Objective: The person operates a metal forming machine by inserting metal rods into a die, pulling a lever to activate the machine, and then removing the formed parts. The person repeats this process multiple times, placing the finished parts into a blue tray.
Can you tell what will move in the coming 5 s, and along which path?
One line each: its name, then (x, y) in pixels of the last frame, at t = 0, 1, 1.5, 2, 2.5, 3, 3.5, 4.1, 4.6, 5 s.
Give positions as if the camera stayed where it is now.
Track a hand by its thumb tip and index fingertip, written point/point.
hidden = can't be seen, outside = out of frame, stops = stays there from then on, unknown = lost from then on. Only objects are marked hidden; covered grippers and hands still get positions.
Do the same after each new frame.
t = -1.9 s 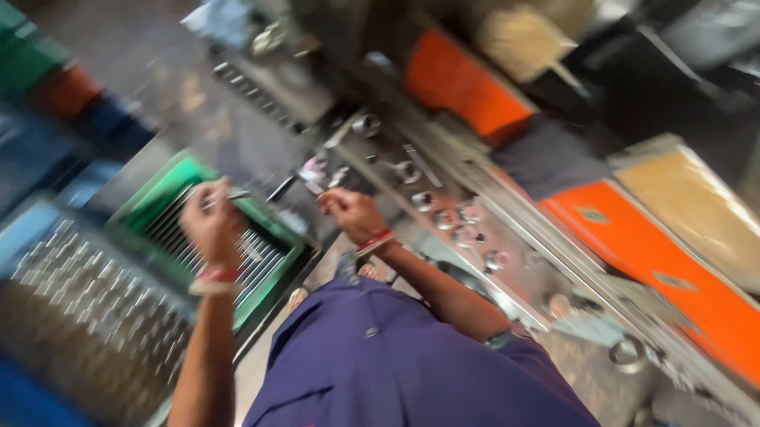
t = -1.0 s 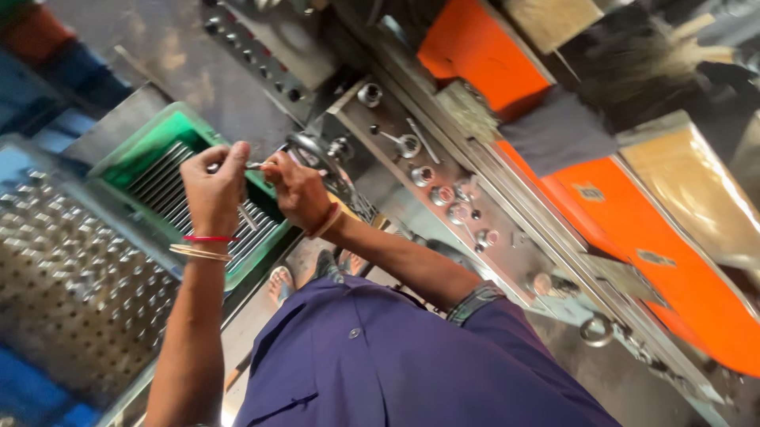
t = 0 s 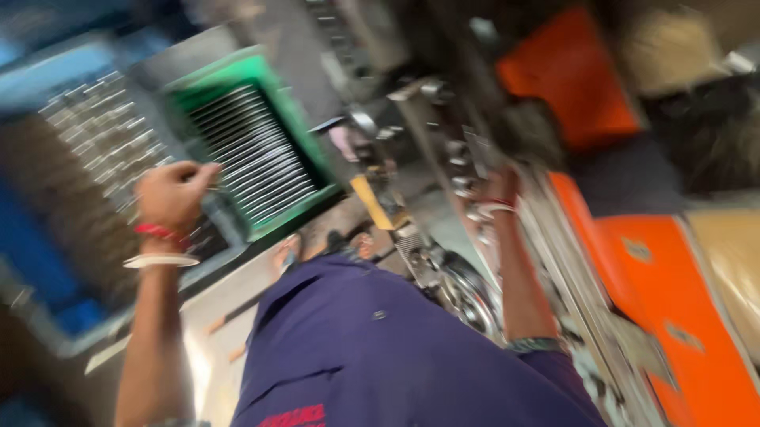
steel rod: hidden hidden (313, 158) (379, 156) (366, 153) (317, 213) (317, 217) (308, 167) (252, 188) (393, 101)
small hex key: hidden hidden hidden (401, 162) (403, 189) (386, 177) (373, 184) (404, 269) (420, 313) (623, 390)
small metal rod clamp: hidden hidden (266, 143) (369, 118) (382, 144) (368, 174) (367, 171) (318, 118) (255, 156) hidden
left hand: (217, 165)/(210, 174) (213, 235)/(207, 232) (288, 146)/(286, 153) (362, 106)/(371, 121) (399, 149)/(386, 148) (384, 157)/(377, 178) (383, 153)/(377, 174) (306, 91)/(324, 107) (262, 129)/(266, 132) (437, 34)/(434, 47)
right hand: (481, 163)/(487, 163) (469, 159)/(476, 153) (341, 168)/(343, 160) (391, 177)/(402, 179) (401, 197)/(405, 196) (387, 197)/(390, 181) (380, 201)/(379, 217) (401, 231)/(394, 238) (414, 303)/(417, 312) (621, 378)/(636, 384)

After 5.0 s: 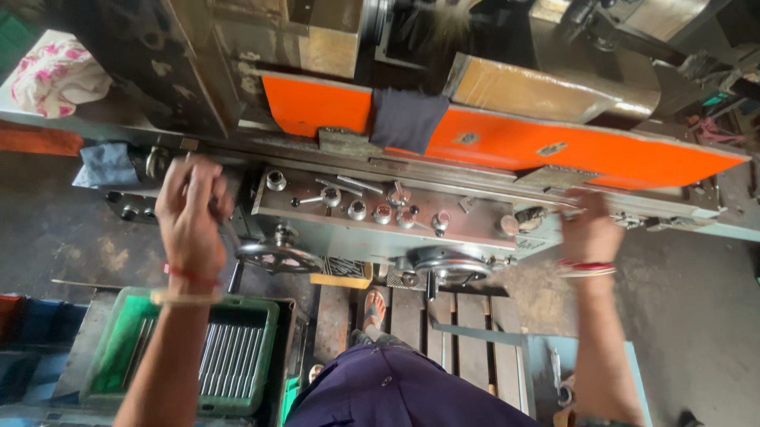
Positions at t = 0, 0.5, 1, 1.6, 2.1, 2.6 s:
steel rod: (226, 225) (401, 44) (429, 59) (453, 72) stops
machine lever: (651, 45) (659, 48) (664, 51) (664, 55) (666, 64) hidden
left hand: (205, 169)/(214, 175) outside (430, 24)/(432, 26) outside outside outside/(447, 11)
right hand: (562, 206)/(570, 200) (740, 63)/(736, 78) (741, 49)/(734, 64) (733, 68)/(722, 86) (747, 90)/(740, 116) unknown

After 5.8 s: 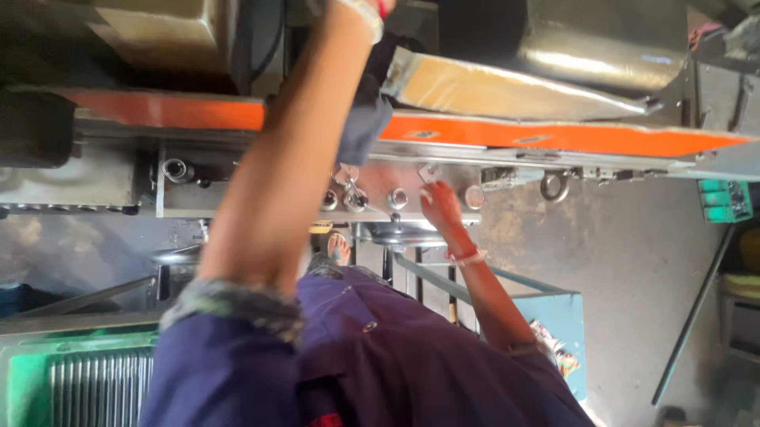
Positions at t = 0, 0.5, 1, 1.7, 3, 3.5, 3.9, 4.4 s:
steel rod: hidden hidden hidden (171, 396) outside outside outside outside
micrometer: hidden (508, 337) (520, 326) (195, 425) outside outside outside outside
small metal rod clamp: hidden hidden (79, 323) (103, 381) outside outside outside (136, 418)
right hand: (417, 189)/(416, 180) (472, 274)/(477, 268) (501, 310)/(512, 316) (243, 325)/(225, 315) (216, 363)/(198, 361) (219, 367)/(194, 374) (224, 366)/(200, 366) (231, 359)/(207, 361)

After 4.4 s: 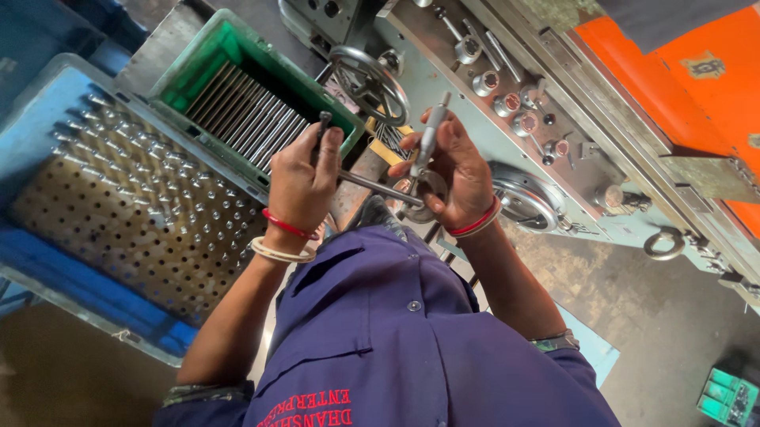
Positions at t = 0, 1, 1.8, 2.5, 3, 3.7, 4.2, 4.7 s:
steel rod: (376, 187) (409, 188) (408, 185) (414, 190) (418, 195) stops
micrometer: (426, 160) (416, 144) (415, 142) (419, 146) (420, 150) stops
small metal rod clamp: (323, 127) (356, 126) (356, 129) (366, 127) (368, 129) (369, 131) (368, 135) hidden
left hand: (337, 131)/(339, 140) (370, 130)/(371, 136) (367, 127)/(363, 144) (373, 130)/(375, 132) (378, 134)/(377, 145) (378, 138)/(378, 148) (378, 140)/(379, 153) (370, 137)/(376, 153)
right hand: (458, 122)/(430, 113) (454, 101)/(419, 103) (450, 108)/(421, 101) (457, 110)/(424, 98) (457, 112)/(422, 98) (456, 113)/(423, 103) stops

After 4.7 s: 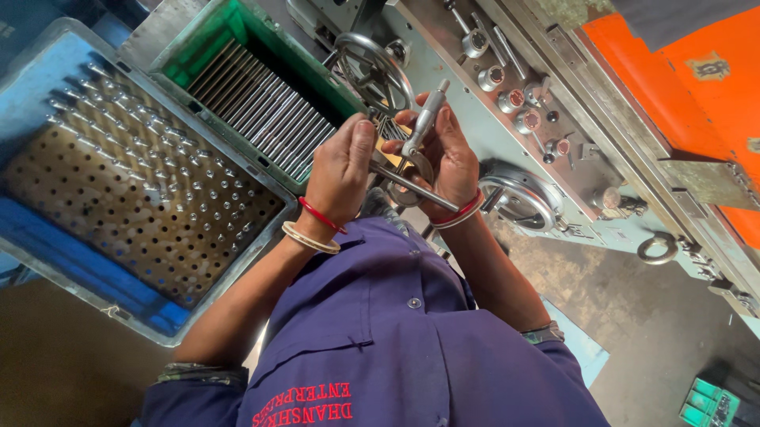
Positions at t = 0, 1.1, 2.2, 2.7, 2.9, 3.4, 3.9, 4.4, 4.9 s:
steel rod: (414, 187) (430, 203) (358, 149) (302, 118) (276, 105) (206, 66) (269, 78) (251, 45) (233, 55)
small hex key: hidden hidden hidden (551, 155) (551, 155) (556, 152) (502, 128) (420, 92) (280, 30)
micrometer: (417, 141) (419, 145) (462, 184) hidden hidden hidden hidden hidden hidden
small metal rod clamp: hidden hidden hidden hidden hidden (182, 36) (230, 28) (275, 31) (251, 45)
left hand: (366, 123)/(371, 141) (385, 137)/(388, 143) (303, 91)/(307, 82) unknown
right hand: (454, 107)/(424, 96) (456, 118)/(426, 100) (500, 173)/(470, 159) (523, 319)/(537, 321) (544, 306)/(560, 303) (555, 143)/(562, 135) (447, 26)/outside (353, 31)/(353, 52) (296, 15)/(302, 49)

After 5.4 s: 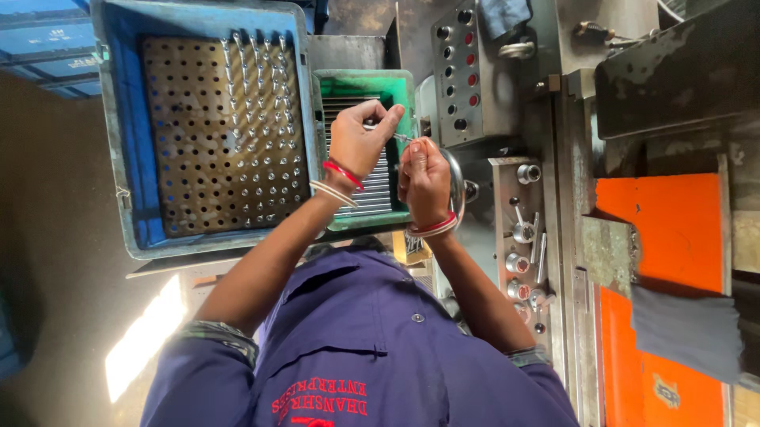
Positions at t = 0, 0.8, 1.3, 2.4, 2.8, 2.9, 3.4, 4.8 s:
steel rod: (369, 123) (242, 101) (201, 151) hidden hidden hidden hidden hidden
steel rod: hidden hidden hidden (309, 154) (368, 184) (372, 176) (365, 157) (345, 221)
small hex key: (404, 138) (357, 150) hidden hidden hidden hidden hidden (409, 216)
small metal rod clamp: (382, 129) hidden hidden (305, 120) (387, 163) (385, 158) (355, 134) (398, 196)
left hand: (400, 110)/(387, 131) (260, 71)/(274, 102) (188, 139)/(204, 151) (303, 121)/(312, 119) (380, 117)/(388, 132) (379, 115)/(389, 129) (362, 105)/(371, 113) (421, 191)/(408, 207)
right hand: (416, 143)/(406, 161) (367, 151)/(366, 142) (278, 209)/(276, 203) (303, 157)/(301, 149) (384, 161)/(382, 153) (390, 155)/(387, 151) (364, 161)/(374, 165) (419, 238)/(423, 224)

